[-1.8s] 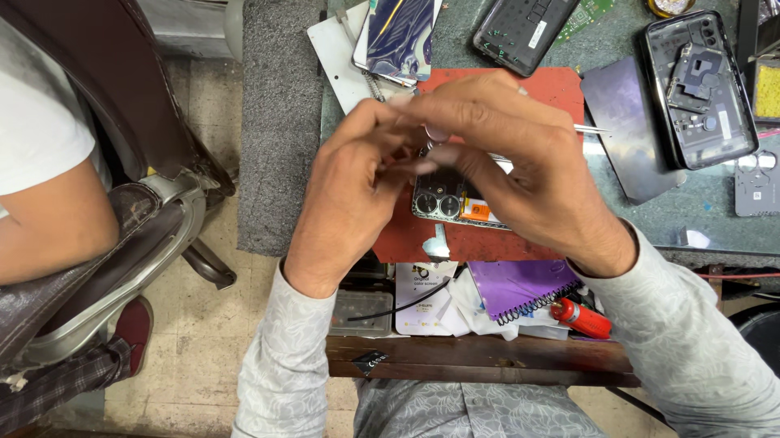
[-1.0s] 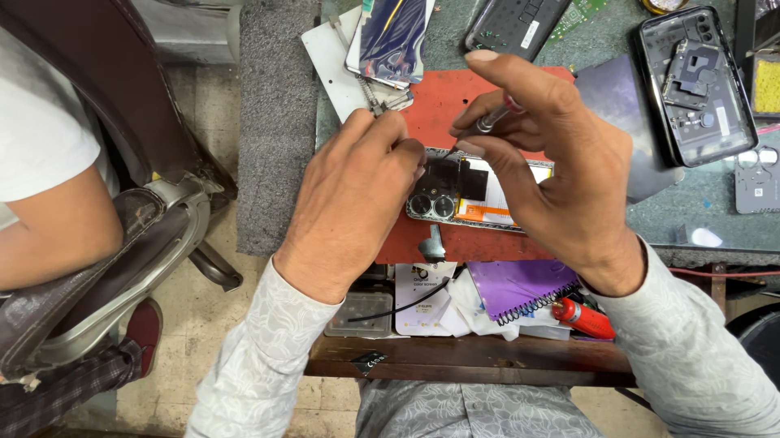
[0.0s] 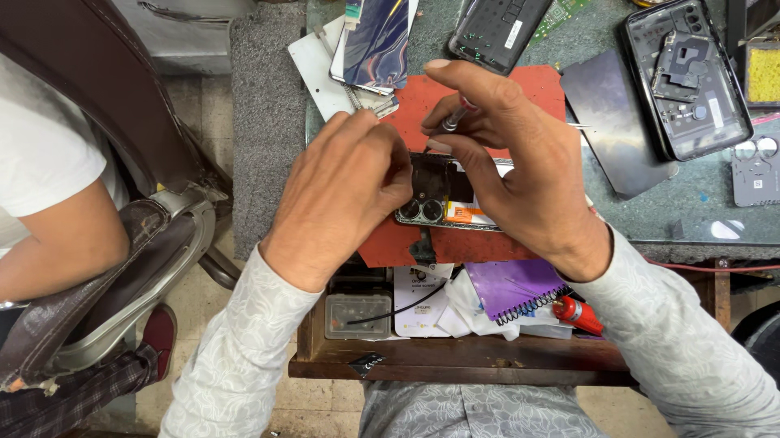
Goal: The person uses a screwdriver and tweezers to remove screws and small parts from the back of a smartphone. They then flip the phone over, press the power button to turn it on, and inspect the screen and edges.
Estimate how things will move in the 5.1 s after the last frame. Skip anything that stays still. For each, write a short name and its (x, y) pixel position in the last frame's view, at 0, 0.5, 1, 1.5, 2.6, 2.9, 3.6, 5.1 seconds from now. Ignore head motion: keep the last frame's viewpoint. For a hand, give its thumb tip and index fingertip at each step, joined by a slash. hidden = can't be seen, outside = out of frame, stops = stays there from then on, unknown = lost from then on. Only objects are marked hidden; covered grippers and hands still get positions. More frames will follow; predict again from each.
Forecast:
precision screwdriver with red cap: (451, 123) (411, 122) (368, 130) hidden (405, 130) (448, 123) (642, 146) (637, 129)
left hand: (403, 180)/(390, 163) (347, 169)/(334, 161) (323, 172)/(329, 151) (345, 166)/(361, 146) (387, 162)/(379, 155) (394, 166)/(391, 152) (417, 164)/(411, 150) (484, 63)/(475, 58)
right hand: (446, 139)/(444, 68) (410, 140)/(396, 77) (385, 156)/(346, 110) (391, 127)/(356, 93) (422, 118)/(397, 81) (462, 109)/(454, 72) (654, 147)/(685, 112) (648, 148)/(645, 111)

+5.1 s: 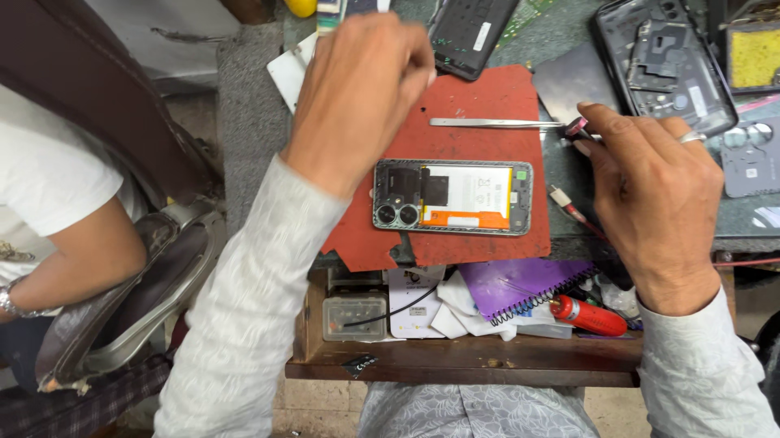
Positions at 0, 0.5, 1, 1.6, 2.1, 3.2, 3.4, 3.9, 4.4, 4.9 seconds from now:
green-edged smartphone with open back: (452, 197) (452, 197) (452, 197) (444, 180) (439, 166) (396, 168) (398, 165) (397, 163) (401, 163) (416, 160)
precision screwdriver with red cap: (578, 129) hidden hidden hidden hidden (592, 190) stops
left hand: (424, 73)/(414, 70) (378, 204)/(379, 184) (392, 266)/(400, 240) (440, 236)/(441, 187) (466, 211)/(460, 158) (424, 173)/(306, 80) (427, 168)/(309, 64) (428, 159)/(330, 61) (435, 162)/(338, 60) (464, 189)/(364, 58)
right hand: (597, 147)/(586, 110) (539, 190)/(549, 155) (483, 242)/(484, 145) (494, 200)/(489, 123) (505, 186)/(488, 134) (484, 219)/(479, 185) (491, 227)/(475, 187) (484, 216)/(473, 178) (480, 214)/(474, 181) (471, 211)/(485, 201)

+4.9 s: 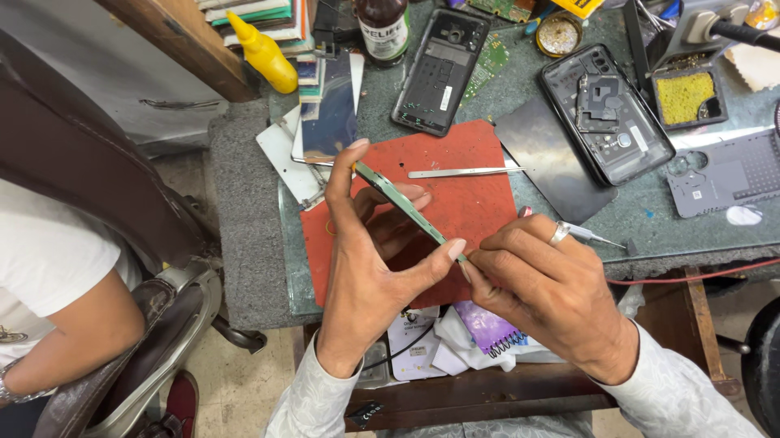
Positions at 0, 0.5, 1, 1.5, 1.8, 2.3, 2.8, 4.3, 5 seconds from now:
green-edged smartphone with open back: (407, 211) (412, 234) (429, 241) (450, 247) (432, 237) (457, 245) (467, 237) (447, 211) (436, 210)
left hand: (457, 252)/(357, 148) (471, 270)/(381, 166) (486, 282)/(404, 175) (494, 281)/(420, 177) (487, 264)/(394, 166) (510, 260)/(418, 178) (522, 253)/(425, 171) (426, 233)/(352, 164) (380, 231)/(366, 174)
right hand: (466, 270)/(477, 261) (440, 259)/(453, 248) (464, 257)/(474, 237) (490, 235)/(501, 233) (519, 229)/(512, 216) (515, 225)/(507, 207) (520, 217)/(512, 199) (511, 235)/(496, 212) (499, 228)/(480, 199)

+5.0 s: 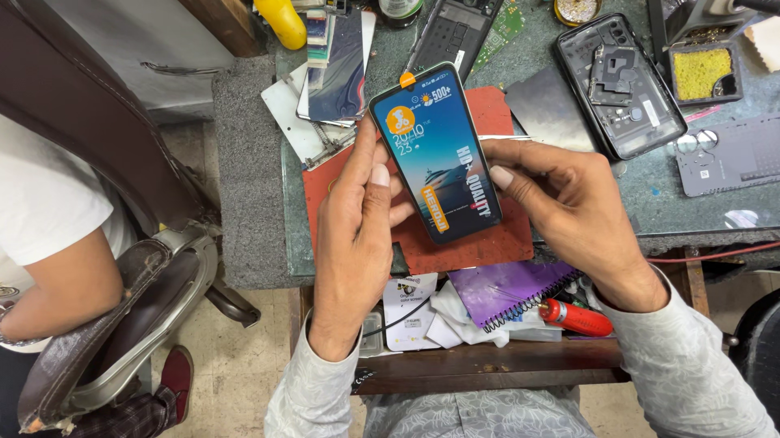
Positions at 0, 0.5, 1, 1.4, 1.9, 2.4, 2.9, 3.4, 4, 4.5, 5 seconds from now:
green-edged smartphone with open back: (435, 155) (429, 157) (421, 157) (416, 151) (407, 164) (416, 162) (437, 166) (452, 169) (466, 170) (462, 164) (415, 168)
left hand: (378, 164)/(367, 111) (366, 163)/(364, 108) (358, 164)/(357, 112) (377, 177)/(351, 105) (464, 199)/(345, 100) (446, 206)/(362, 96) (443, 214)/(385, 100) (446, 222)/(411, 103) (447, 220)/(433, 105) (425, 211)/(322, 118) (288, 196)/(319, 136)
right hand: (497, 176)/(481, 147) (490, 180)/(474, 153) (483, 183)/(468, 154) (479, 179)/(465, 154) (459, 184)/(459, 158) (486, 170)/(485, 137) (510, 188)/(502, 166) (509, 157)/(478, 127) (506, 137)/(495, 122) (580, 126)/(572, 121) (525, 153)/(515, 141)

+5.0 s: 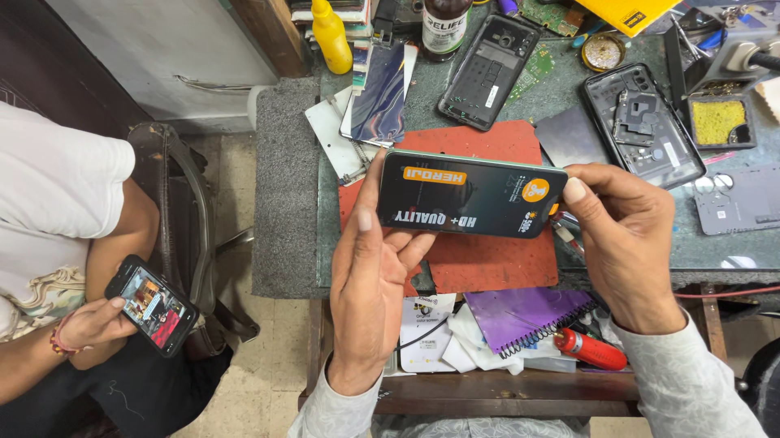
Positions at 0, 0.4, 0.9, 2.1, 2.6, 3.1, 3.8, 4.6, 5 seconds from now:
green-edged smartphone with open back: (470, 195) (450, 199) (438, 206) (442, 209) (457, 215) (460, 218) (452, 217) (466, 217) (471, 216)
left hand: (358, 213)/(382, 158) (415, 196)/(374, 147) (443, 197)/(378, 151) (366, 215)/(371, 171) (391, 237)/(374, 182) (383, 244)/(373, 185) (381, 250)/(366, 193) (374, 247)/(379, 190) (372, 244)/(380, 188)
right hand: (572, 187)/(561, 175) (542, 223)/(546, 210) (512, 253)/(513, 232) (471, 264)/(520, 161) (470, 253)/(531, 169) (466, 255)/(548, 173) (464, 253)/(532, 171) (476, 254)/(550, 168) (483, 254)/(553, 166)

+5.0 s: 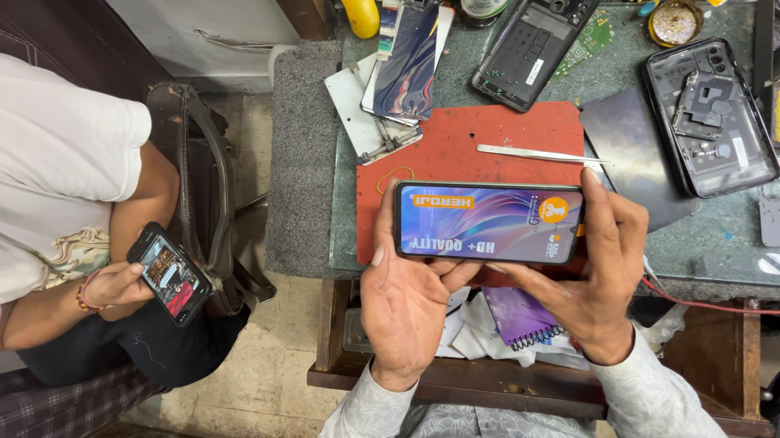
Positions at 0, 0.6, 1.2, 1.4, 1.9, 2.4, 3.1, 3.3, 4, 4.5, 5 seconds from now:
green-edged smartphone with open back: (489, 223) (486, 227) (490, 232) (494, 232) (486, 229) (491, 230) (547, 182) (543, 174) (530, 167) stops
left hand: (377, 250)/(393, 183) (380, 259)/(392, 186) (398, 265)/(395, 187) (407, 265)/(398, 189) (397, 262)/(396, 192) (391, 254)/(400, 183) (417, 270)/(453, 201) (401, 248)/(460, 197) (391, 239)/(454, 190) (426, 251)/(451, 191) (464, 254)/(454, 192)
right hand: (498, 260)/(589, 175) (495, 260)/(592, 180) (497, 264)/(595, 190) (496, 263)/(592, 184) (498, 262)/(591, 187) (495, 261)/(605, 191) (581, 228)/(640, 81) (586, 214)/(643, 52) (569, 208)/(605, 54) stops

